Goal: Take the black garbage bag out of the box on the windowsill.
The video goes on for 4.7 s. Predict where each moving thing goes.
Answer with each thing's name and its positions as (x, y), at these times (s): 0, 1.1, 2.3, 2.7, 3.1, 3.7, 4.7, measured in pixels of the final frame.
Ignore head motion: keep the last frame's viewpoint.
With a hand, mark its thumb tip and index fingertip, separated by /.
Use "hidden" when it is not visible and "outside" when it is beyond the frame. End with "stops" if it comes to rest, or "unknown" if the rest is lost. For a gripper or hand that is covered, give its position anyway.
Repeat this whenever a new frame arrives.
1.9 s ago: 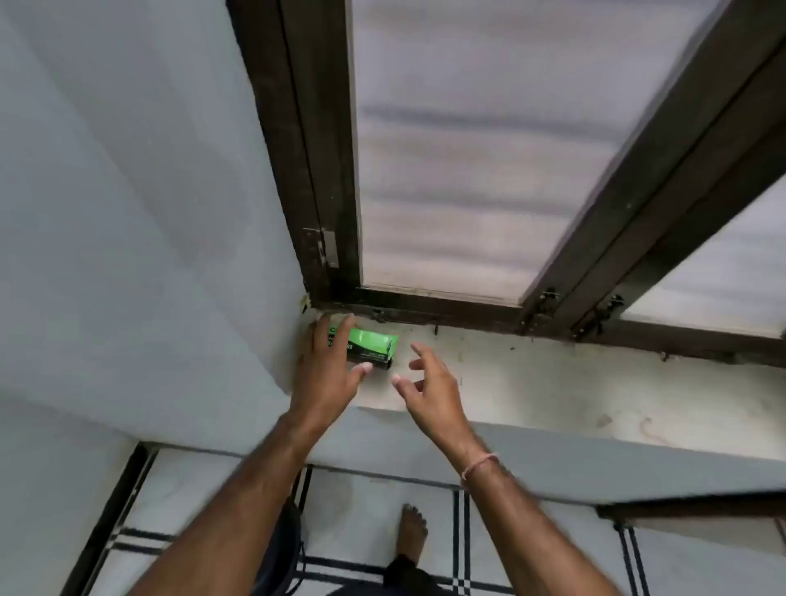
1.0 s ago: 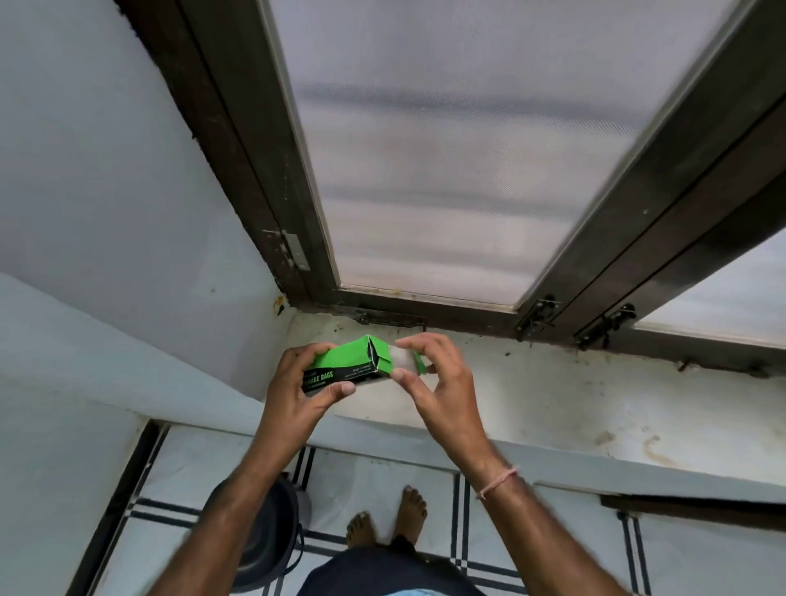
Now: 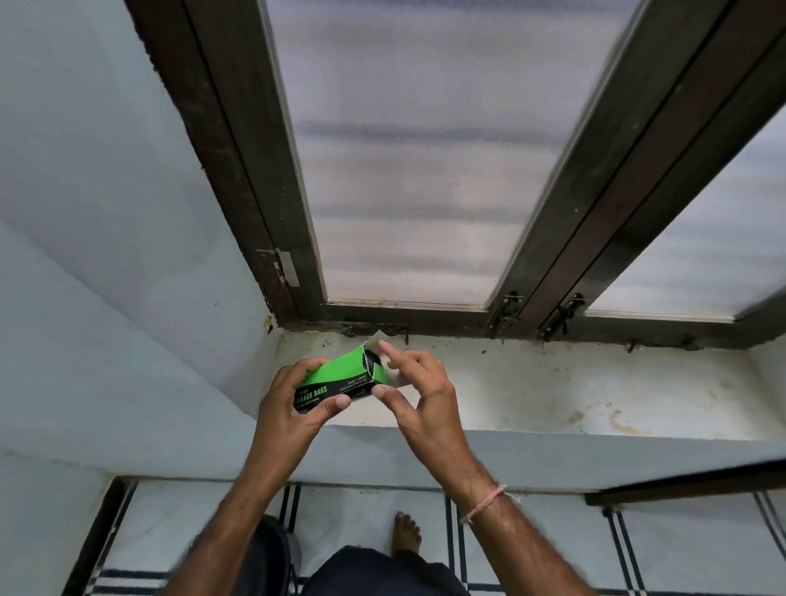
green and black garbage bag box: (338, 380) (354, 378) (358, 374) (363, 371) (349, 372) (337, 367) (337, 367)
roll of black garbage bags: hidden (395, 364) (409, 359) (418, 358) (431, 367) (413, 360) (347, 418)
left hand: (349, 399)/(335, 366) (372, 400)/(350, 361) (380, 397)/(357, 358) (390, 393)/(361, 354) (362, 394)/(347, 355) (390, 358)/(377, 363) (353, 367)/(367, 372)
right hand: (377, 385)/(377, 345) (405, 368)/(398, 347) (426, 360)/(426, 359) (409, 364)/(415, 343) (445, 372)/(441, 354) (431, 374)/(427, 354) (357, 359)/(348, 380)

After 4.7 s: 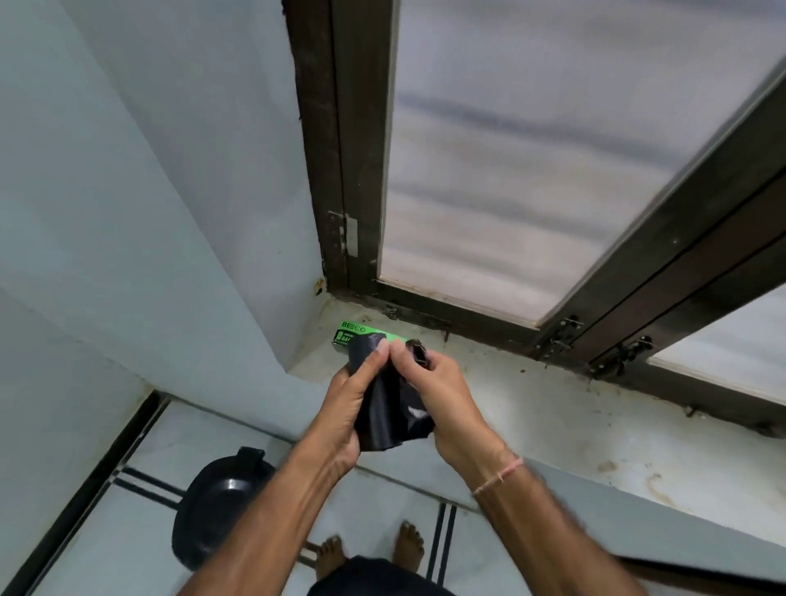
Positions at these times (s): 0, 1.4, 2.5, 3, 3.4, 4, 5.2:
roll of black garbage bags: (372, 393) (304, 426) (289, 453) (287, 453) (290, 453) (285, 449) (286, 457)
black garbage bag: (413, 399) (360, 424) (352, 448) (358, 445) (352, 459) (348, 447) (345, 463)
left hand: (390, 346)/(402, 356) (318, 367)/(350, 381) (300, 383)/(337, 402) (299, 385)/(331, 410) (298, 383)/(336, 408) (297, 385)/(330, 404) (305, 396)/(329, 406)
right hand: (396, 339)/(382, 357) (362, 383)/(357, 377) (364, 388)/(346, 392) (368, 401)/(364, 409) (329, 408)/(335, 431) (351, 396)/(333, 397) (320, 418)/(324, 445)

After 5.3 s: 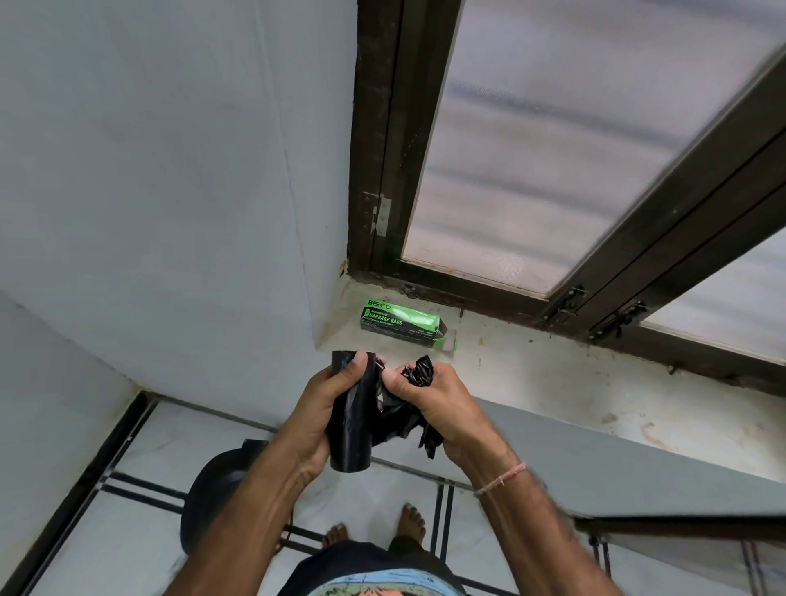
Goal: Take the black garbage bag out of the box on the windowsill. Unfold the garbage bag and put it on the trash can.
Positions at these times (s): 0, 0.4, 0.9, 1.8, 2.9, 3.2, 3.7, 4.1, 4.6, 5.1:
green and black garbage bag box: (402, 322) (402, 322) (402, 322) (402, 322) (418, 309) (419, 316) (419, 331) (441, 337) stops
roll of black garbage bags: (351, 410) (348, 402) (357, 389) (441, 338) (496, 329) (501, 322) (505, 332) (502, 334) (479, 330) hidden
black garbage bag: (408, 412) (413, 404) (436, 400) (494, 396) (542, 356) (548, 366) (558, 366) (540, 366) (523, 371) (537, 367)
left hand: (365, 354)/(383, 365) (341, 344)/(369, 350) (361, 331)/(367, 350) (438, 304)/(425, 310) (423, 329)/(418, 292) (425, 335)/(419, 297) (429, 349)/(417, 313) (452, 355)/(440, 316) (454, 357)/(434, 323) (448, 361)/(428, 325)
right hand: (382, 371)/(385, 397) (408, 352)/(396, 370) (437, 343)/(433, 359) (455, 349)/(452, 338) (507, 335)/(502, 311) (518, 327)/(514, 311) (520, 332)/(513, 320) (506, 342)/(497, 321) (490, 345)/(487, 326) (516, 321)/(513, 311)

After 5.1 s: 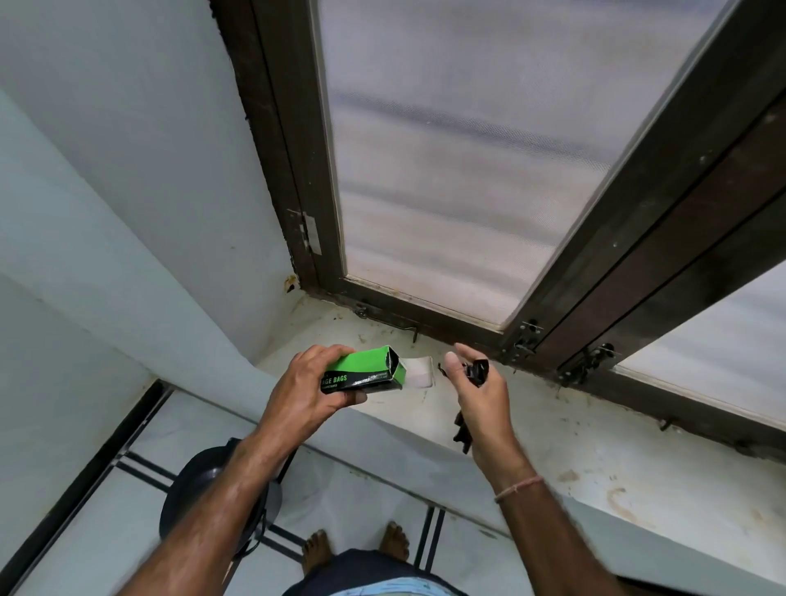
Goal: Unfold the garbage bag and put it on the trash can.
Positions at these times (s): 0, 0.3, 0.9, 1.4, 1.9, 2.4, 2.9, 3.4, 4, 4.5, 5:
black garbage bag: (467, 412) (456, 416) (447, 405) (443, 410) (433, 405) (431, 405) (437, 404) (438, 404) (436, 409) (426, 411) (414, 412)
left hand: (366, 395)/(355, 353) (366, 397)/(356, 356) (365, 398)/(362, 355) (368, 399)/(365, 354) (369, 397)/(367, 354) (367, 392)/(365, 350) (367, 394)/(366, 352) (365, 395)/(366, 354) (372, 393)/(370, 351) (371, 395)/(369, 356) (353, 381)/(357, 342)
right hand: (447, 356)/(452, 344) (424, 372)/(417, 352) (402, 389)/(410, 384) (405, 377)/(409, 381) (410, 370)/(413, 372) (405, 367)/(409, 371) (401, 384)/(409, 377) (408, 371)/(406, 375) (411, 369)/(412, 377) (409, 372)/(409, 365) (396, 377)/(394, 355)

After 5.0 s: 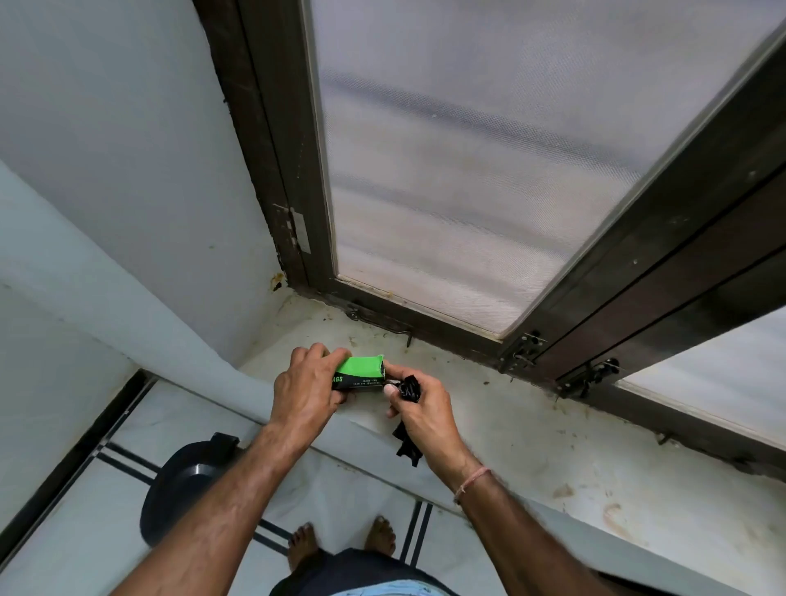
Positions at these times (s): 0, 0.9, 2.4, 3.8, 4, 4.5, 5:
green and black garbage bag box: (351, 372) (354, 371) (323, 381) stops
black garbage bag: (407, 424) (415, 422) outside outside outside outside outside
left hand: (343, 389)/(348, 347) (361, 396)/(344, 344) outside outside outside outside outside
right hand: (388, 386)/(386, 362) (402, 371)/(407, 356) outside outside outside outside outside

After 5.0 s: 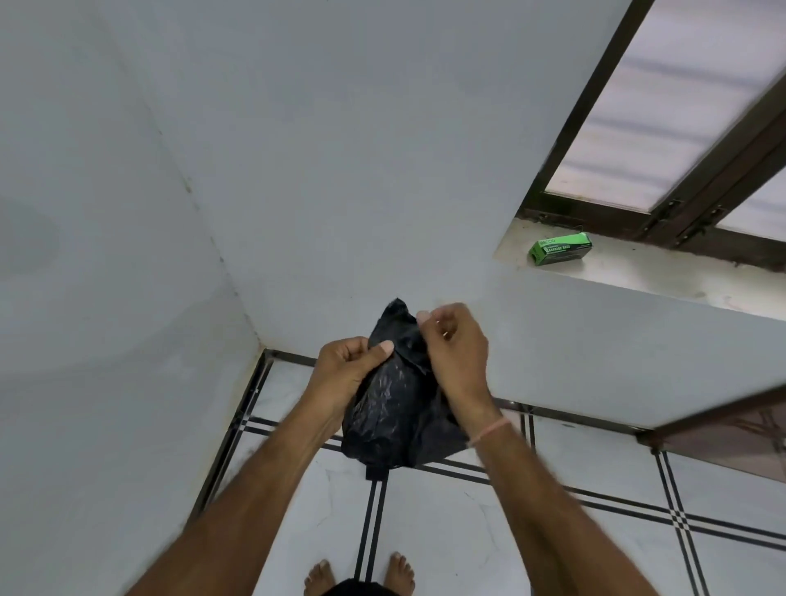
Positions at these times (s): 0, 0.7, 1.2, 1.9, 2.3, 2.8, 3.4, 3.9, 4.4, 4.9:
black garbage bag: (398, 396) (389, 379) (391, 408) (382, 417) (383, 426) (377, 453) (389, 449) (365, 427) (349, 492) (324, 424)
left hand: (394, 347)/(386, 365) (332, 358)/(349, 366) (313, 388)/(335, 403) (306, 421)/(311, 423) (266, 408)/(283, 417) (301, 441)/(308, 468) (284, 450)/(284, 470) (253, 407)/(272, 406) (271, 448)/(281, 466) (236, 385)/(247, 376)
right hand: (421, 315)/(426, 325) (429, 356)/(420, 362) (466, 354)/(457, 368) (455, 371)/(444, 358) (450, 401)/(438, 387) (474, 384)/(467, 379) (491, 390)/(485, 376) (460, 398)/(449, 384) (404, 441)/(401, 459) (395, 392)/(381, 383)

